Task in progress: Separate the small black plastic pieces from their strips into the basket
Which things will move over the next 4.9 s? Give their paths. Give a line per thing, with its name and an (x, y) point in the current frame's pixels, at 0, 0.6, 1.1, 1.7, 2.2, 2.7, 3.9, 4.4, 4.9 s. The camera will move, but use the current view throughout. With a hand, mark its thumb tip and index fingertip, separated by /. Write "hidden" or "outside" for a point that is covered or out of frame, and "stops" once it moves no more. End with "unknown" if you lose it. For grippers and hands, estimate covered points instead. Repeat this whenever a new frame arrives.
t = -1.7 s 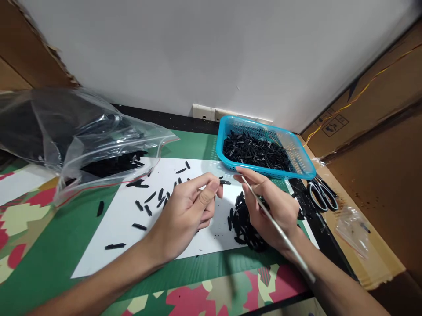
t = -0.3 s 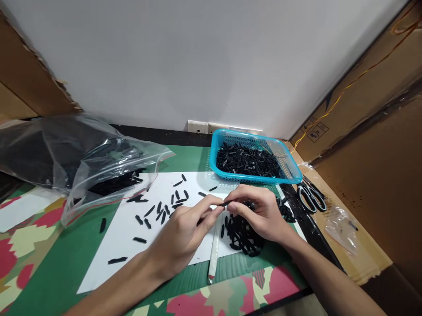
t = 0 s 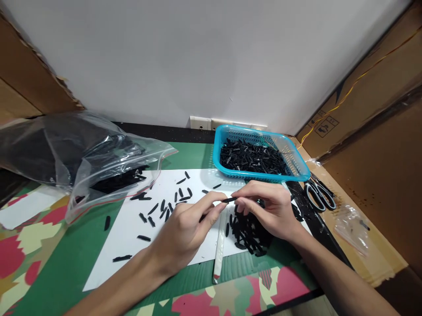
left hand: (219, 207)/(228, 204) (225, 203)/(228, 210) (209, 183)/(222, 194) (212, 204)/(226, 188) (217, 203)/(231, 197) (226, 203)/(235, 206) (221, 202)/(215, 219) (220, 206)/(212, 227) (219, 206)/(217, 216)
right hand: (237, 201)/(233, 202) (237, 196)/(234, 201) (258, 172)/(253, 171) (209, 238)/(206, 242) (209, 242)/(207, 237) (214, 244)/(202, 242) unknown

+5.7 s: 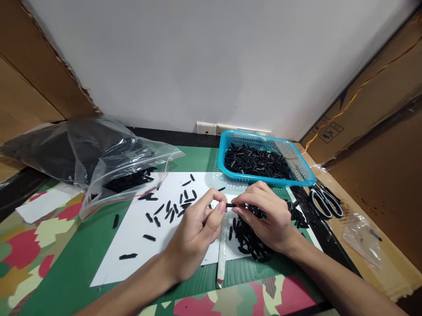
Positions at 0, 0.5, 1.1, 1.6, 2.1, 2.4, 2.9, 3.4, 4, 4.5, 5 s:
handful of black plastic pieces: hidden hidden hidden (206, 227) (208, 233) (210, 236) (212, 242) hidden hidden hidden hidden
left hand: (227, 203)/(225, 214) (225, 203)/(226, 206) (226, 204)/(225, 209) (217, 190)/(224, 201) (223, 196)/(236, 201) (229, 204)/(243, 206) (215, 188)/(236, 200) (232, 200)/(227, 211) (230, 199)/(225, 213) (227, 198)/(226, 210) (231, 201)/(227, 208)
right hand: (236, 205)/(232, 207) (237, 206)/(234, 206) (239, 204)/(236, 206) (259, 173)/(257, 175) (211, 243)/(203, 253) (217, 242)/(210, 249) (213, 232)/(208, 236) (236, 197)/(232, 184) (233, 205)/(233, 203) (232, 204)/(234, 202) (237, 200)/(233, 204)

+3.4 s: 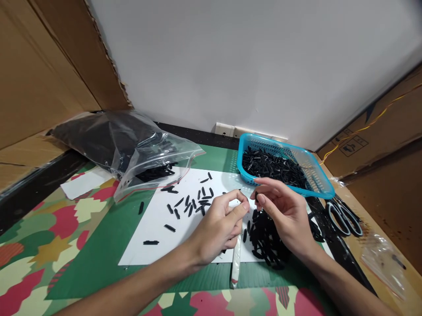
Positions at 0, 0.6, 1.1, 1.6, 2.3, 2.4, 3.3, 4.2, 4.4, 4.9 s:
handful of black plastic pieces: hidden hidden hidden hidden hidden hidden (229, 242) (228, 227) (228, 224) hidden
left hand: (254, 199)/(247, 209) (252, 198)/(245, 211) (250, 197)/(246, 208) (253, 200)/(247, 206) (250, 195)/(246, 204) (252, 196)/(248, 204) (242, 192)/(249, 192) (251, 196)/(243, 213) (249, 194)/(240, 213) (250, 195)/(244, 209)
right hand: (257, 197)/(254, 183) (254, 204)/(255, 203) (253, 203)/(255, 201) (258, 200)/(254, 203) (255, 205)/(256, 198) (255, 204)/(255, 199) (231, 255)/(228, 248) (254, 206)/(250, 203) (253, 205)/(249, 203) (255, 200)/(248, 207)

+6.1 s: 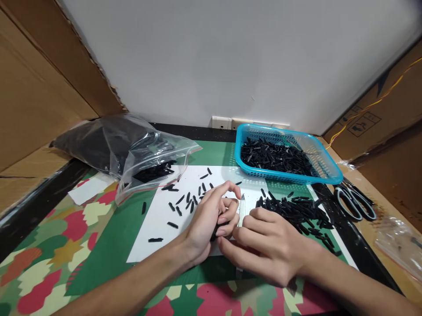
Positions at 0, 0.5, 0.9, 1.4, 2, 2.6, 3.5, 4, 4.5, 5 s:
handful of black plastic pieces: (216, 231) (217, 235) (217, 238) (214, 244) (215, 236) (216, 238) (220, 231) (228, 230) (228, 231) hidden
small black plastic strip: hidden hidden hidden (245, 204) (246, 191) (246, 194) hidden hidden hidden hidden
left hand: (230, 180)/(236, 195) (245, 189)/(247, 207) (239, 192)/(241, 203) (241, 187)/(240, 201) (243, 186)/(236, 202) (243, 189)/(239, 203) (237, 181)/(245, 189) (226, 181)/(244, 182) (228, 183)/(244, 186) (245, 189)/(244, 207)
right hand: (234, 248)/(225, 242) (241, 250)/(230, 251) (236, 252)/(228, 251) (252, 207)/(252, 204) (251, 196)/(247, 195) (251, 197)/(248, 196) (283, 167)/(281, 158) (235, 232)/(227, 224) (230, 235)/(233, 235) (258, 200)/(256, 204)

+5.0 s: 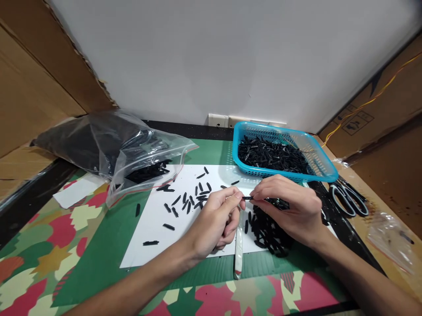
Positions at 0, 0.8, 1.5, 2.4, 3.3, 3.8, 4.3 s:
left hand: (243, 189)/(243, 207) (241, 187)/(237, 204) (239, 190)/(244, 205) (221, 180)/(249, 198) (239, 184)/(243, 200) (230, 180)/(238, 180) (236, 187)/(244, 187)
right hand: (257, 199)/(255, 204) (255, 196)/(252, 198) (239, 235)/(238, 229) (226, 243)/(219, 238) (234, 219)/(238, 223) (230, 217)/(226, 217) (236, 225)/(227, 227)

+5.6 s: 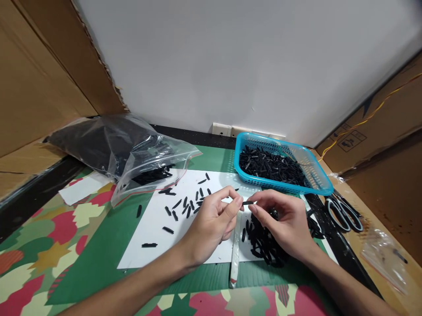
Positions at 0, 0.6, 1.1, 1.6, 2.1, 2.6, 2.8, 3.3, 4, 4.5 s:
handful of black plastic pieces: hidden (223, 233) (228, 237) (218, 233) (218, 231) (218, 232) (218, 232) (217, 229) (216, 227) (222, 236)
left hand: (247, 197)/(239, 210) (227, 183)/(244, 190) (236, 191)/(245, 200) (244, 199)/(240, 216) (243, 197)/(239, 217) (244, 201)/(241, 219) (244, 198)/(240, 219) (237, 189)/(246, 205) (228, 182)/(242, 192) (229, 184)/(241, 185)
right hand: (250, 206)/(248, 205) (260, 199)/(257, 196) (234, 231)/(233, 239) (251, 200)/(250, 207) (255, 204)/(252, 211) (257, 200)/(257, 212) (257, 201)/(257, 212) (274, 178)/(272, 184) (279, 173)/(279, 174) (234, 231)/(232, 233)

